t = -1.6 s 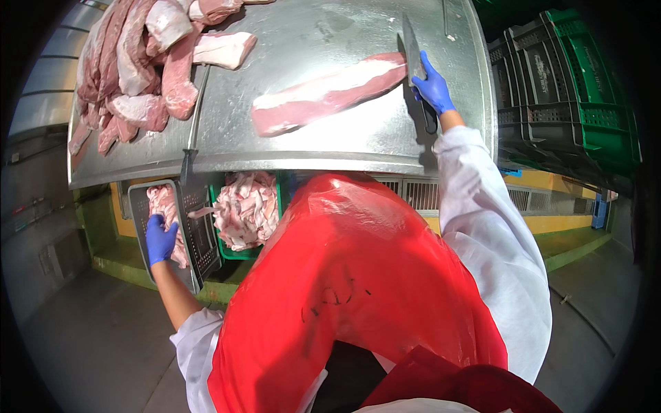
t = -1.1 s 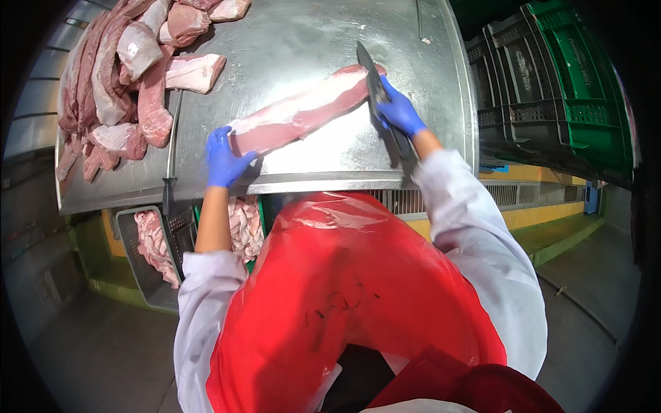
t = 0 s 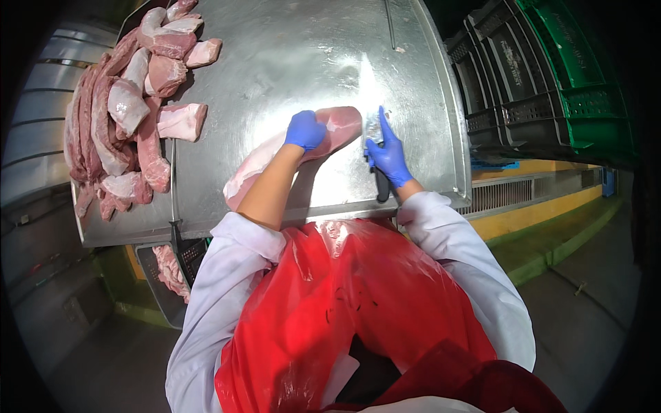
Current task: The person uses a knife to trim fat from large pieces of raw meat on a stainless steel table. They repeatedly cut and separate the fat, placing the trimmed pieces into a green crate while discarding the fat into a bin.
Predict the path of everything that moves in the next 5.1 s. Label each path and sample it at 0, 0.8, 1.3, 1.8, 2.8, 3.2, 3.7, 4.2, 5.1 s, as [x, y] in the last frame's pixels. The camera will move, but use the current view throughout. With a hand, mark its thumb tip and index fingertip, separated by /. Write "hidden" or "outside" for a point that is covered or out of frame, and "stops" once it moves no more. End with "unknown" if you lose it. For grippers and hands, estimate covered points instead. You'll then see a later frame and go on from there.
large black-handled knife: [373, 129] [332, 160] [310, 150] [303, 201] [254, 192] [227, 193] [228, 236] [324, 131] [334, 130]
long pork loin: [299, 152] [308, 144] [299, 144] [287, 154] [216, 201] [205, 211] [205, 211] [205, 211] [278, 164]
long strip of fat: hidden [308, 125] [294, 124] [265, 125] [188, 166] [125, 229] [151, 286] hidden hidden
left hand: [325, 123]/[316, 124] [321, 102]/[312, 106] [308, 94]/[305, 100] [266, 88]/[266, 90] [147, 129]/[148, 130] [89, 241]/[91, 237] [107, 328]/[99, 319] [199, 253]/[192, 249] [304, 125]/[292, 121]
right hand: [369, 141]/[381, 108] [327, 163]/[331, 129] [306, 161]/[309, 128] [303, 201]/[299, 166] [259, 200]/[252, 173] [236, 200]/[223, 176] [249, 231]/[224, 224] [322, 140]/[325, 110] [333, 140]/[342, 109]

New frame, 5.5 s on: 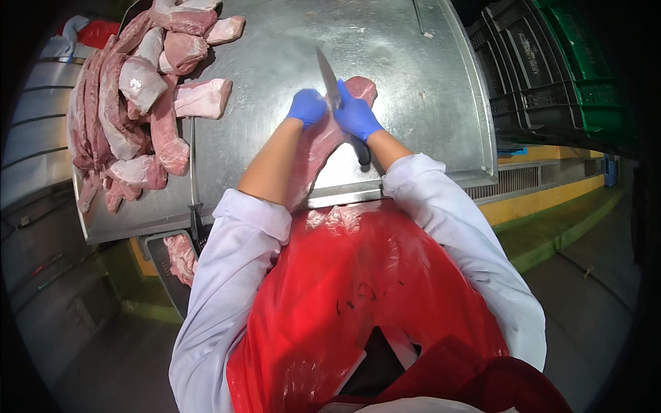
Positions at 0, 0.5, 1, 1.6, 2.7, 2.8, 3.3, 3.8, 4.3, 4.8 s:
large black-handled knife: [337, 103] [336, 132] [357, 190] [318, 143] [244, 205] [251, 234] [298, 137] [342, 177] [478, 148] [474, 171]
long pork loin: [322, 137] [315, 140] [311, 141] [303, 147] [276, 162] [276, 162] [289, 144] [333, 116] [333, 116] [345, 109]
thin strip of fat: hidden hidden [284, 111] [291, 113] [167, 198] [161, 236] hidden hidden hidden hidden
left hand: [320, 101]/[319, 107] [312, 98]/[309, 103] [268, 103]/[266, 103] [292, 116]/[290, 104] [148, 216]/[138, 208] [141, 274]/[133, 269] [278, 181]/[264, 160] [241, 127]/[236, 122] unknown
right hand: [339, 111]/[342, 83] [340, 140]/[339, 112] [361, 188]/[352, 159] [319, 147]/[317, 117] [252, 213]/[233, 194] [269, 233]/[244, 221] [315, 156]/[302, 125] [359, 192]/[344, 165] [478, 170]/[486, 136] [475, 191]/[481, 163]

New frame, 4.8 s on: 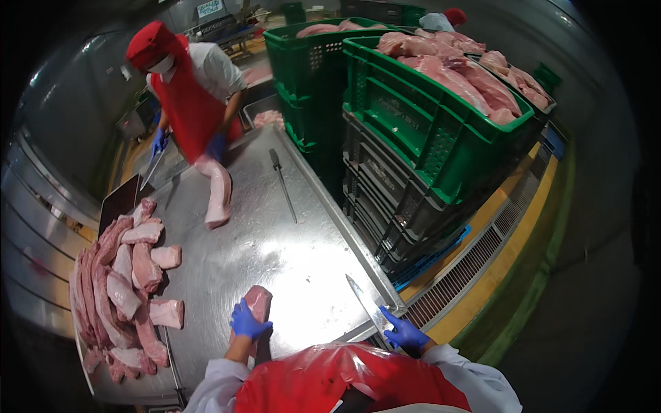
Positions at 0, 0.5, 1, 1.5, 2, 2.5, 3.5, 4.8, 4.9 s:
large black-handled knife: [377, 317] [371, 304] [376, 312] [302, 311] [286, 330] [281, 290] [300, 321] [255, 296] [269, 318]
long pork loin: [253, 315] [273, 244] hidden hidden hidden hidden hidden hidden hidden
long pork loin with fat cap: [102, 299] [102, 299] [102, 299] [102, 299] [101, 277] [191, 311] [257, 320] stops
left hand: [267, 319]/[243, 297] [267, 236]/[270, 221] [307, 185]/[298, 147] [138, 302]/[120, 297] [107, 313]/[100, 305] [190, 325]/[173, 294] [237, 335]/[233, 331] [246, 296]/[242, 303] [242, 297]/[242, 303]
right hand: [385, 332]/[383, 306] [380, 322]/[378, 295] [377, 325]/[379, 301] [315, 322]/[302, 298] [293, 345]/[289, 320] [284, 313]/[289, 295] [306, 325]/[293, 304] [261, 308]/[256, 286] [269, 319]/[260, 297]

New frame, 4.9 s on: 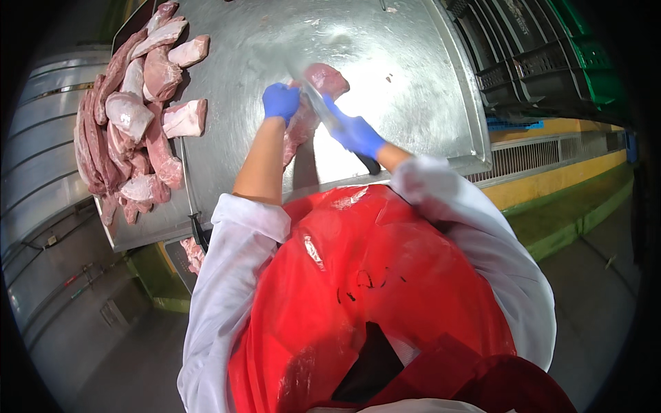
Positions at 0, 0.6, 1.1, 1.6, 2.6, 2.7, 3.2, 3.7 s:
large black-handled knife: [327, 117] [305, 99] [304, 145] [286, 147] [291, 167] [285, 159] [258, 164] [261, 202]
long pork loin with fat cap: [303, 116] [294, 117] [288, 117] [288, 108] [268, 131] [270, 131] [262, 132] [264, 133]
long strip of fat: hidden [292, 89] [272, 101] [261, 115] [205, 187] [205, 187] [192, 198] [173, 214]
left hand: [296, 85]/[292, 95] [281, 74]/[283, 79] [263, 65]/[264, 67] [238, 71]/[240, 73] [137, 157]/[138, 149] [138, 155]/[139, 148] [134, 150]/[135, 152] [86, 244]/[85, 244]
right hand: [327, 119]/[323, 88] [307, 124]/[303, 92] [306, 149]/[297, 120] [291, 162]/[284, 128] [290, 174]/[284, 141] [288, 172]/[283, 139] [256, 168]/[246, 141] [265, 207]/[248, 182]

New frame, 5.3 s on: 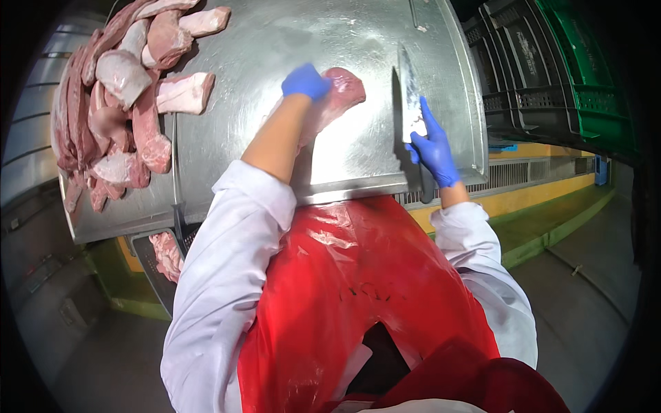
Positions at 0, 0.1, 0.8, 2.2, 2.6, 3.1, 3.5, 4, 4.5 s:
large black-handled knife: [414, 122] [415, 116] [315, 87] [266, 154] [255, 164] [276, 198] [266, 175] [335, 73] [348, 57]
long pork loin with fat cap: [318, 112] [323, 108] [296, 124] [297, 113] [281, 128] [285, 126] [285, 126] [293, 119] [311, 120]
long strip of fat: hidden hidden [298, 86] [255, 121] [209, 168] [170, 287] [163, 331] hidden hidden
left hand: [327, 77]/[310, 77] [325, 75]/[312, 76] [304, 64]/[300, 68] [230, 45]/[225, 49] [129, 95]/[128, 95] unknown
right hand: [413, 139]/[422, 103] [411, 132]/[421, 98] [316, 100]/[314, 72] [270, 159]/[256, 137] [269, 177]/[257, 155] [281, 198]/[256, 177] [279, 177]/[254, 156] [338, 80]/[345, 52] [346, 66]/[356, 37]

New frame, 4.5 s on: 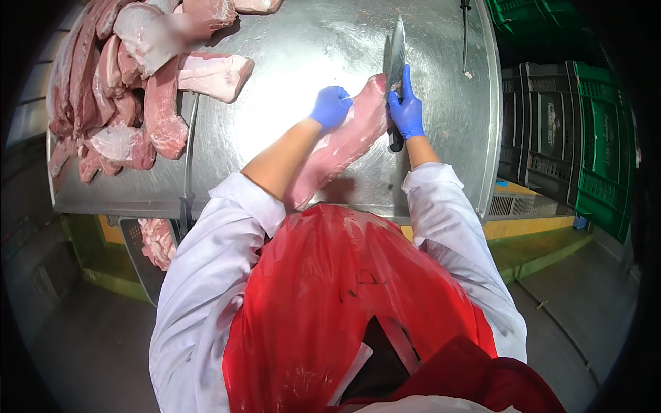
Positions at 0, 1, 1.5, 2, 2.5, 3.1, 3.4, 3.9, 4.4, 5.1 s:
large black-handled knife: [395, 85] [363, 155] [339, 152] [320, 190] [312, 207] [256, 225] [359, 143] [347, 174] [439, 209] [463, 213]
long pork loin with fat cap: [343, 139] [332, 143] [333, 147] [327, 147] [327, 147] [327, 147] [327, 147] [333, 121] [383, 101] [355, 106]
long strip of fat: hidden [333, 102] [320, 118] [255, 142] [212, 227] [135, 307] [213, 284] hidden hidden hidden
left hand: [352, 102]/[347, 107] [341, 84]/[341, 83] [306, 83]/[310, 78] [212, 122]/[217, 105] [127, 231]/[122, 219] [109, 394]/[113, 395] [189, 291]/[181, 295] [302, 137]/[296, 123] [350, 102]/[355, 91] [367, 122]/[351, 82]
right hand: [391, 94]/[408, 67] [364, 155]/[354, 123] [338, 156]/[329, 125] [332, 194]/[317, 163] [316, 208]/[296, 185] [287, 225]/[258, 203] [359, 154]/[346, 121] [364, 192]/[351, 161] [435, 227]/[449, 201] [460, 232]/[469, 209]

